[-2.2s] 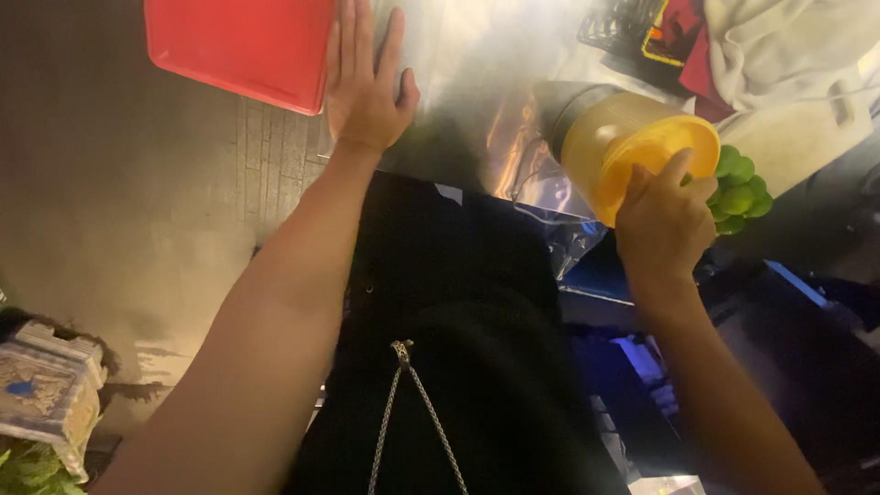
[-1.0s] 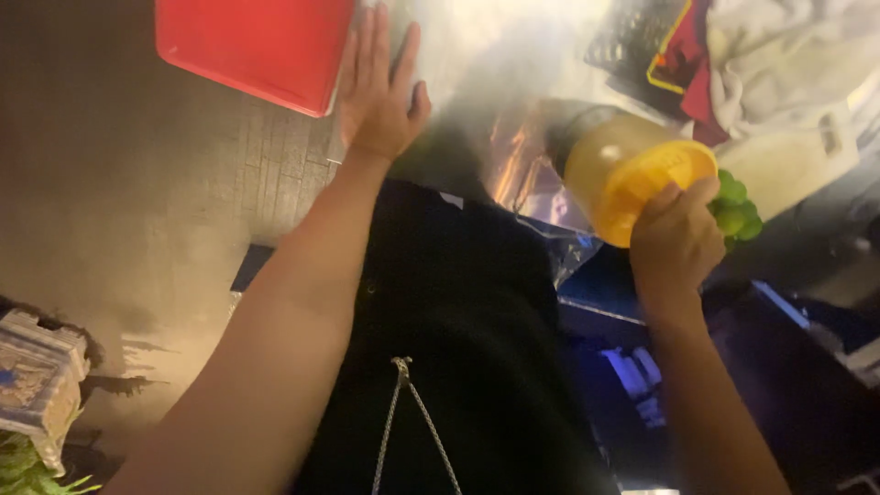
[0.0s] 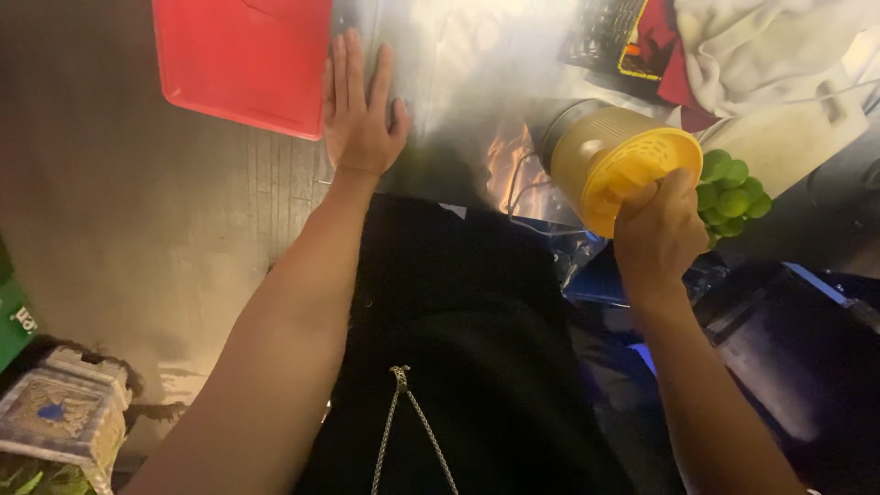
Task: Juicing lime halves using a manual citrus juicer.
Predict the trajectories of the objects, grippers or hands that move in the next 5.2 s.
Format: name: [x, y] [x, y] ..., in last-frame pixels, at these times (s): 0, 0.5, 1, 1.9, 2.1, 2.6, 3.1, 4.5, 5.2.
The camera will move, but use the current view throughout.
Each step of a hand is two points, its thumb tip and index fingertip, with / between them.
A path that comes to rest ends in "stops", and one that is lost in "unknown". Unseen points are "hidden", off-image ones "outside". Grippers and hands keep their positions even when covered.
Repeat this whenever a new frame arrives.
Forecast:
green lime half: [733, 202] [733, 202] [733, 202] [730, 190] [741, 198] [808, 262] [667, 200] [669, 188] [661, 194]
left hand: [392, 98]/[383, 42] [395, 97]/[386, 39] [403, 104]/[393, 49] [600, 229]/[653, 125] [598, 218]/[644, 121] [579, 186]/[615, 100] [574, 211]/[613, 119] [426, 99]/[431, 69] [429, 99]/[433, 68]
right hand: [645, 177]/[662, 190] [657, 169]/[669, 173] [721, 258]/[728, 253] [711, 188]/[748, 191] [728, 191]/[756, 197] [832, 280]/[819, 248] [641, 198]/[681, 198] [642, 191]/[685, 184] [633, 203]/[674, 187]

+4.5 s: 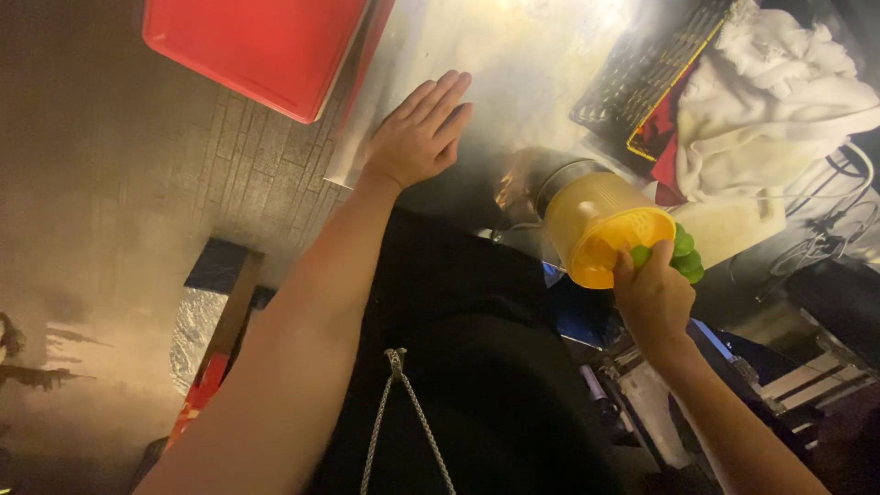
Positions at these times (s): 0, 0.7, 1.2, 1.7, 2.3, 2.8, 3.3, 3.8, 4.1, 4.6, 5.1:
green lime half: [642, 256] [635, 259] [628, 261] [641, 249] [637, 248] [635, 243] [636, 244] [644, 300] [648, 327] [654, 363] hidden
left hand: [452, 129]/[465, 104] [455, 130]/[467, 103] [451, 135]/[465, 102] [456, 130]/[469, 101] [453, 130]/[467, 101] [455, 132]/[470, 104] [452, 133]/[468, 104] [453, 130]/[471, 104] [456, 128]/[475, 98] [471, 124]/[482, 100] [459, 105]/[471, 90]
right hand: [619, 254]/[655, 256] [610, 262]/[645, 255] [604, 259]/[651, 260] [627, 237]/[646, 255] [626, 227]/[645, 247] [627, 219]/[647, 238] [634, 231]/[641, 247] [629, 229]/[634, 247] [656, 238]/[643, 239] [664, 370]/[661, 347] [666, 270]/[696, 271]

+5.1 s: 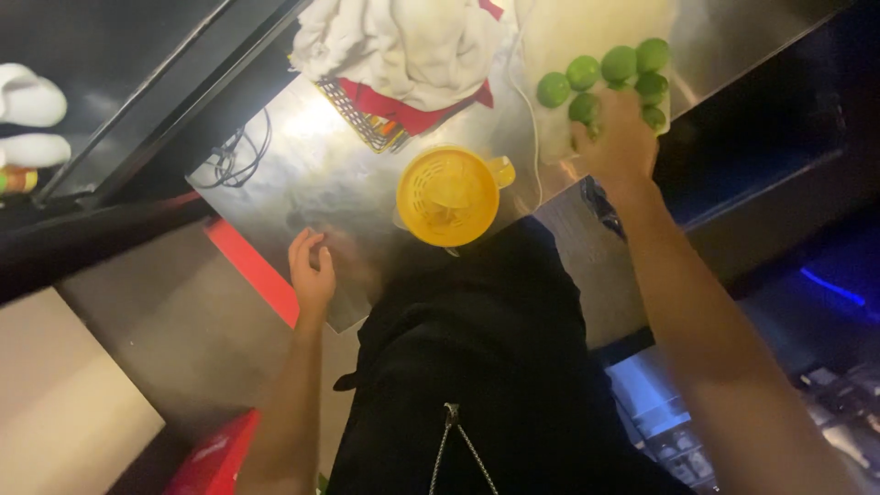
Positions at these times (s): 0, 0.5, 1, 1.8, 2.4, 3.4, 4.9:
green lime half: [553, 89] [561, 90] [465, 213] [485, 197] [496, 183] [488, 175] [466, 178]
left hand: [324, 249]/[320, 238] [321, 274]/[304, 256] [326, 271]/[308, 251] [327, 272]/[301, 255] [325, 272]/[297, 259] [323, 272]/[297, 257] [318, 274]/[293, 259]
right hand: [576, 126]/[596, 93] [546, 104]/[554, 69] [446, 233]/[451, 198] [463, 225]/[479, 190] [478, 212]/[484, 171] [465, 199]/[483, 169] [439, 184]/[458, 180]

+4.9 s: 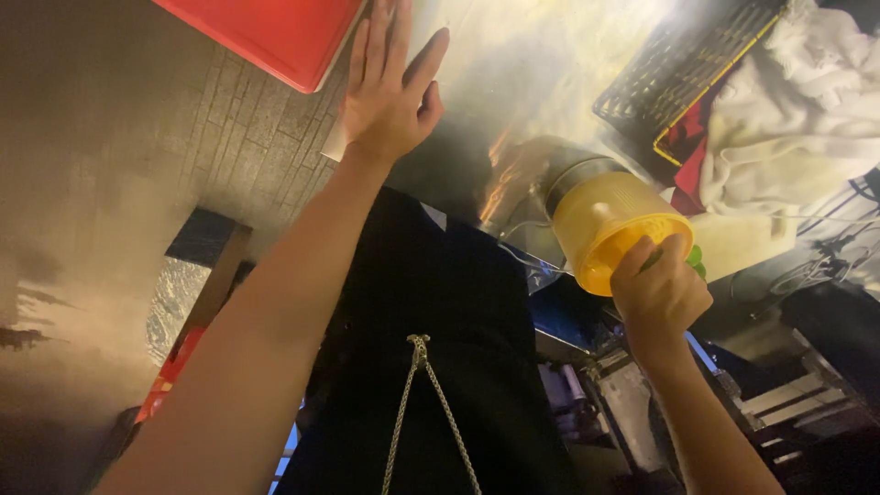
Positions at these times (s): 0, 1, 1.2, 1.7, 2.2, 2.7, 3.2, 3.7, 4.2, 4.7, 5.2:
green lime half: [655, 256] [654, 262] [650, 266] [650, 270] [656, 264] hidden hidden hidden hidden [671, 347] [620, 358]
left hand: [419, 84]/[439, 36] [417, 85]/[435, 32] [420, 82]/[435, 33] [421, 82]/[437, 33] [424, 85]/[440, 29] [419, 79]/[438, 24] [421, 80]/[440, 22] [418, 76]/[437, 19] [426, 72]/[444, 17] [453, 90]/[465, 44] [649, 183]/[667, 164]
right hand: [647, 235]/[659, 256] [645, 247]/[658, 251] [639, 250]/[657, 252] [640, 252]/[661, 252] [651, 249]/[662, 260] [651, 247]/[655, 247] [644, 247]/[656, 247] [658, 246]/[661, 243] [666, 237]/[667, 235] [708, 342]/[682, 333] [599, 384]/[600, 376]

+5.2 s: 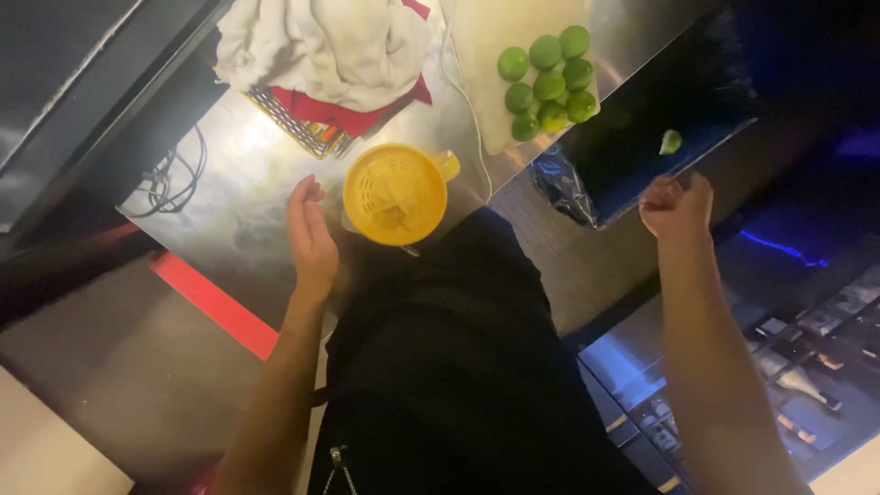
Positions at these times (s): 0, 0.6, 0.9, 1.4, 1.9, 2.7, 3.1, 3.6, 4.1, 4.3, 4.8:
green lime half: [549, 85] [541, 85] [545, 84] [567, 92] [395, 207] [419, 193] [416, 191] [421, 191] [413, 197] [407, 198] [394, 184]
left hand: [308, 205]/[309, 179] [338, 207]/[336, 188] [337, 205]/[336, 187] [343, 206]/[338, 185] [282, 265]/[260, 250] [290, 286]/[261, 269] [290, 286]/[263, 268] [284, 285]/[258, 271] [280, 289]/[253, 273] [280, 287]/[253, 272] [289, 281]/[257, 266]
right hand: [697, 178]/[678, 176] [537, 99]/[555, 69] [535, 100]/[557, 69] [575, 88]/[575, 66] [394, 222]/[386, 182] [421, 221]/[426, 176] [421, 217]/[424, 180] [430, 211]/[419, 177] [415, 210]/[402, 177] [406, 211]/[391, 174] [388, 195]/[393, 173]

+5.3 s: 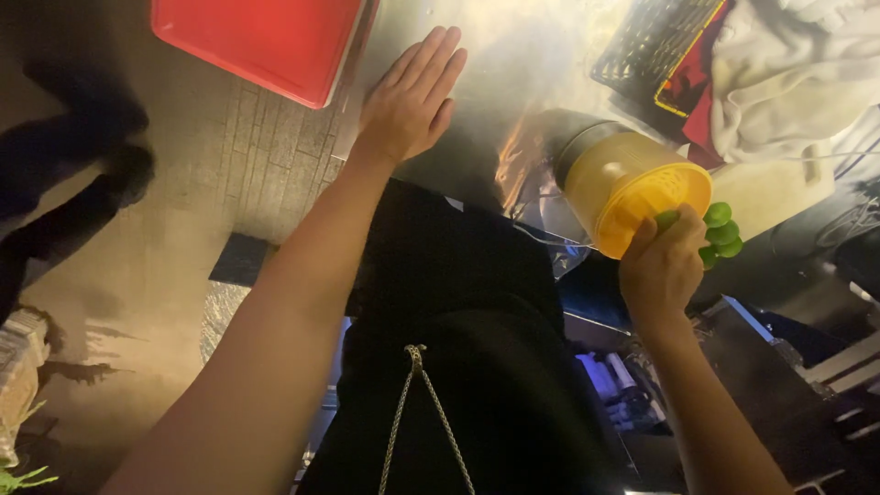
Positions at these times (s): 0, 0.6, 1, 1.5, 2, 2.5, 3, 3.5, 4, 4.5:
green lime half: [667, 220] [667, 223] [667, 225] [668, 227] [665, 238] [670, 221] [668, 217] [665, 213] [664, 207] hidden
right hand: [645, 218]/[679, 206] [664, 199]/[673, 208] [658, 205]/[665, 202] [653, 222]/[685, 210] [667, 230]/[686, 233] [661, 208]/[688, 223] [670, 205]/[680, 218] [655, 196]/[676, 212] [662, 189]/[673, 213] [667, 194]/[673, 212]

